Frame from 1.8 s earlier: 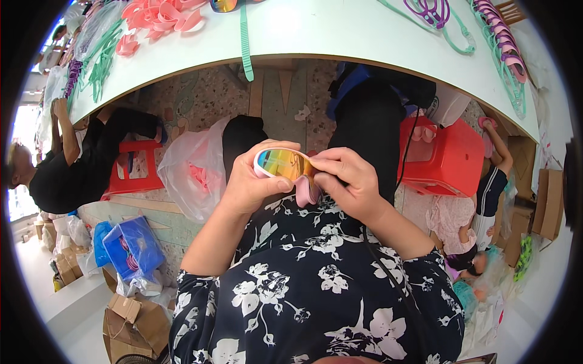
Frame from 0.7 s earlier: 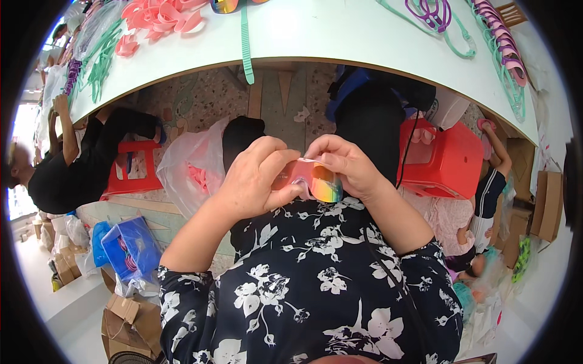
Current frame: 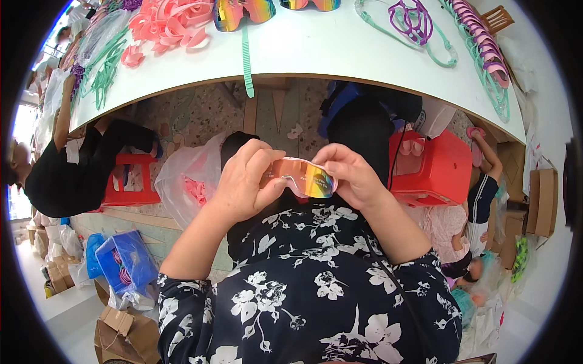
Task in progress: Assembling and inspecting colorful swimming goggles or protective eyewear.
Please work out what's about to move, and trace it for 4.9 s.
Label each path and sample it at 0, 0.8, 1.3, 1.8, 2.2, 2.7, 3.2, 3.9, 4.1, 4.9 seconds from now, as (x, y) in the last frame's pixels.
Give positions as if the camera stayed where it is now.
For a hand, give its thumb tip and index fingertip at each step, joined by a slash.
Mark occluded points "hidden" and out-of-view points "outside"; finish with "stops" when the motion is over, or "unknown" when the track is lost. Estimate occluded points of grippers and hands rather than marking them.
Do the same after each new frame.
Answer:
mirrored goggle lens with pink gasket: (299, 177) (297, 166) (304, 157) (305, 144) (308, 153) (318, 164) (318, 166) (315, 165) (306, 162) (312, 179)
left hand: (285, 184)/(280, 157) (278, 174)/(270, 149) (286, 165)/(273, 140) (295, 158)/(278, 139) (304, 164)/(285, 146) (321, 183)/(294, 155) (319, 183)/(293, 155) (320, 189)/(293, 157) (301, 174)/(287, 151) (306, 188)/(298, 165)
right hand: (328, 165)/(318, 161) (340, 166)/(324, 156) (340, 160)/(327, 143) (324, 182)/(329, 140) (335, 166)/(329, 160) (315, 176)/(317, 157) (313, 179)/(316, 160) (310, 172)/(310, 159) (312, 184)/(311, 188) (317, 188)/(315, 164)

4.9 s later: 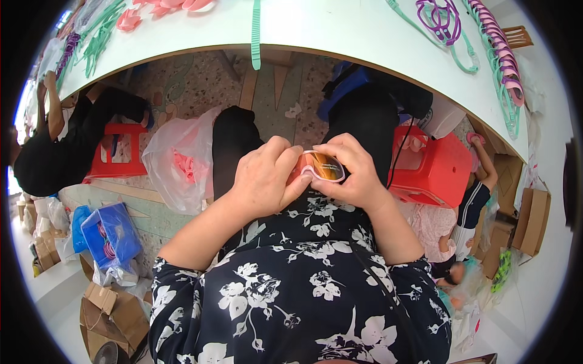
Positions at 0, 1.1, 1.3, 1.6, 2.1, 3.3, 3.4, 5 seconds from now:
mirrored goggle lens with pink gasket: (314, 167) (319, 164) (325, 160) (329, 158) (319, 133) (299, 133) (297, 134) (311, 134)
purple goggle frame with green strap: (441, 18) (441, 18) (441, 18) (441, 18) (441, 18) outside outside (317, 134)
left hand: (307, 176)/(301, 149) (310, 166)/(309, 142) (314, 155)/(315, 139) (313, 133)/(312, 128) (323, 138)/(333, 127) (315, 143)/(318, 133) (314, 143)/(316, 132) (323, 137)/(328, 123)
right hand: (319, 177)/(320, 151) (319, 177)/(324, 146) (320, 170)/(331, 144) (324, 165)/(340, 142) (325, 152)/(344, 129) (463, 8)/(462, 11) (462, 8)/(461, 11) (336, 161)/(332, 157)

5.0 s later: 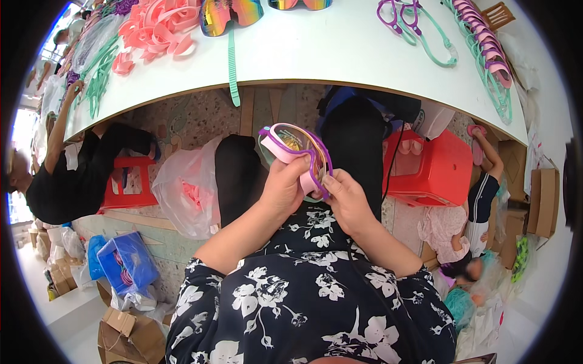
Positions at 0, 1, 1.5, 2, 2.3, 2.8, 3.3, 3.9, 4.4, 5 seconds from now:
mirrored goggle lens with pink gasket: (296, 157) (345, 172) (350, 181) (349, 184) (347, 184) (348, 184) (349, 177) (345, 184) (351, 184) (338, 172)
purple goggle frame with green strap: (305, 155) (344, 172) (348, 180) (348, 183) (346, 183) (346, 183) (346, 178) (344, 183) (351, 183) (337, 173)
left hand: (307, 159)/(312, 144) (350, 169)/(346, 148) (352, 183)/(351, 160) (342, 180)/(340, 164) (339, 175)/(340, 168) (342, 171)/(341, 171) (343, 171)/(338, 171) (334, 192)/(323, 189) (346, 189)/(339, 180) (318, 156)/(319, 150)
right hand: (325, 179)/(321, 175) (356, 175)/(361, 163) (365, 181)/(364, 172) (358, 179)/(357, 168) (355, 179)/(354, 168) (360, 175)/(357, 169) (356, 161)/(360, 164) (345, 194)/(359, 183) (361, 189)/(349, 164) (330, 197)/(359, 161)

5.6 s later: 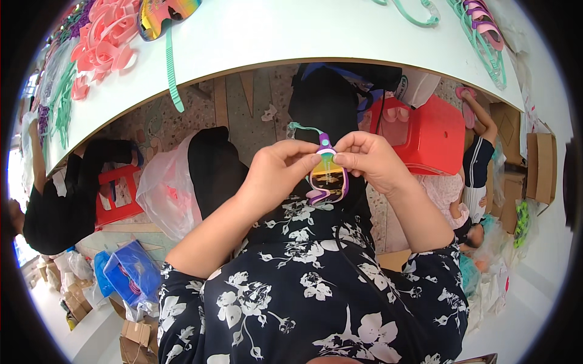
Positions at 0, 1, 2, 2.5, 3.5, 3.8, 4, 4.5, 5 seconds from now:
mirrored goggle lens with pink gasket: (326, 175) (331, 174) (322, 169) (317, 168) (300, 181) (295, 175) (293, 177) (304, 190) (304, 191)
purple goggle frame with green strap: (326, 172) (332, 170) (322, 167) (317, 167) (302, 182) (296, 177) (294, 180) (305, 190) (305, 191)
left hand: (316, 159)/(316, 150) (332, 158)/(324, 160) (306, 169)/(306, 165) (305, 173)/(303, 169) (294, 187)/(294, 150) (292, 180)/(281, 156) (292, 182)/(281, 160) (299, 206)/(288, 171) (293, 212)/(285, 199)
right hand: (335, 157)/(335, 153) (337, 164)/(340, 155) (325, 174)/(330, 144) (319, 172)/(325, 142) (309, 177)/(311, 151) (310, 194)/(312, 177) (309, 195)/(310, 177) (316, 203)/(313, 168) (310, 203)/(311, 178)

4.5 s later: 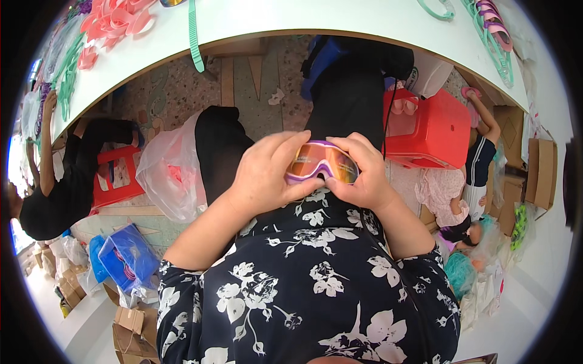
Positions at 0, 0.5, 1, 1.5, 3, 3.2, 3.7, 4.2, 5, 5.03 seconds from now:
mirrored goggle lens with pink gasket: (322, 163) (321, 164) (315, 177) (317, 179) (320, 156) (317, 161) (313, 173) (316, 165) (311, 147) (314, 150)
purple goggle frame with green strap: (322, 163) (322, 164) (315, 177) (317, 179) (320, 155) (317, 161) (313, 173) (316, 166) (311, 149) (314, 152)
left hand: (316, 179)/(307, 141) (309, 185)/(303, 170) (311, 199)/(310, 149) (311, 191)/(306, 157) (315, 156)/(309, 142) (314, 175)/(306, 140) (305, 196)/(301, 158) (308, 178)/(302, 145) (294, 158)/(302, 120) (296, 157)/(306, 119)
right hand: (332, 177)/(332, 141) (326, 177)/(329, 151) (326, 189)/(326, 154) (328, 206)/(325, 158) (317, 173)/(317, 145) (327, 179)/(324, 148) (329, 191)/(325, 155) (318, 172)/(326, 144) (326, 123)/(314, 104) (319, 120)/(305, 102)

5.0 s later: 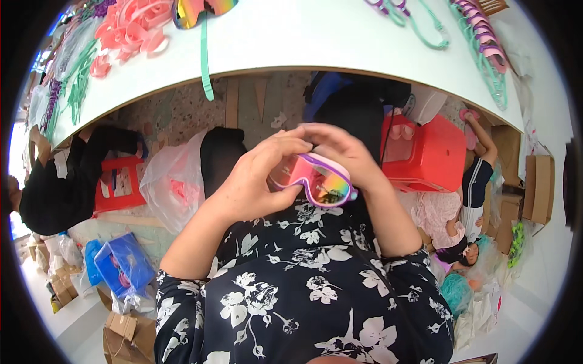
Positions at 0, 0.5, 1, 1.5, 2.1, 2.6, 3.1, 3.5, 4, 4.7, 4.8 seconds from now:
mirrored goggle lens with pink gasket: (312, 178) (365, 174) (500, 73) (486, 63) (490, 57) (485, 50) (486, 48) (486, 53) (487, 64) (485, 61) (487, 58)
purple goggle frame with green strap: (312, 180) (363, 174) (500, 69) (486, 60) (490, 53) (485, 47) (486, 45) (486, 50) (486, 60) (483, 56) (485, 54)
nested row of pink and purple goggles: (481, 29) (481, 29) (481, 29) (481, 29) hidden hidden hidden hidden outside (468, 6) (470, 6)
left hand: (294, 185)/(305, 151) (306, 173)/(313, 129) (295, 173)/(296, 153) (300, 175)/(299, 160) (298, 181)/(296, 165) (295, 180)/(291, 168) (327, 179)/(333, 155) outside outside outside outside
right hand: (317, 150)/(305, 132) (389, 141)/(384, 122) (517, 91)/(519, 85) (500, 74)/(504, 75) (476, 53)/(501, 65) (472, 45)/(495, 57) (473, 44)/(497, 58) (473, 48)/(497, 60) (472, 60)/(500, 67) (467, 55)/(499, 64) (469, 52)/(500, 61)

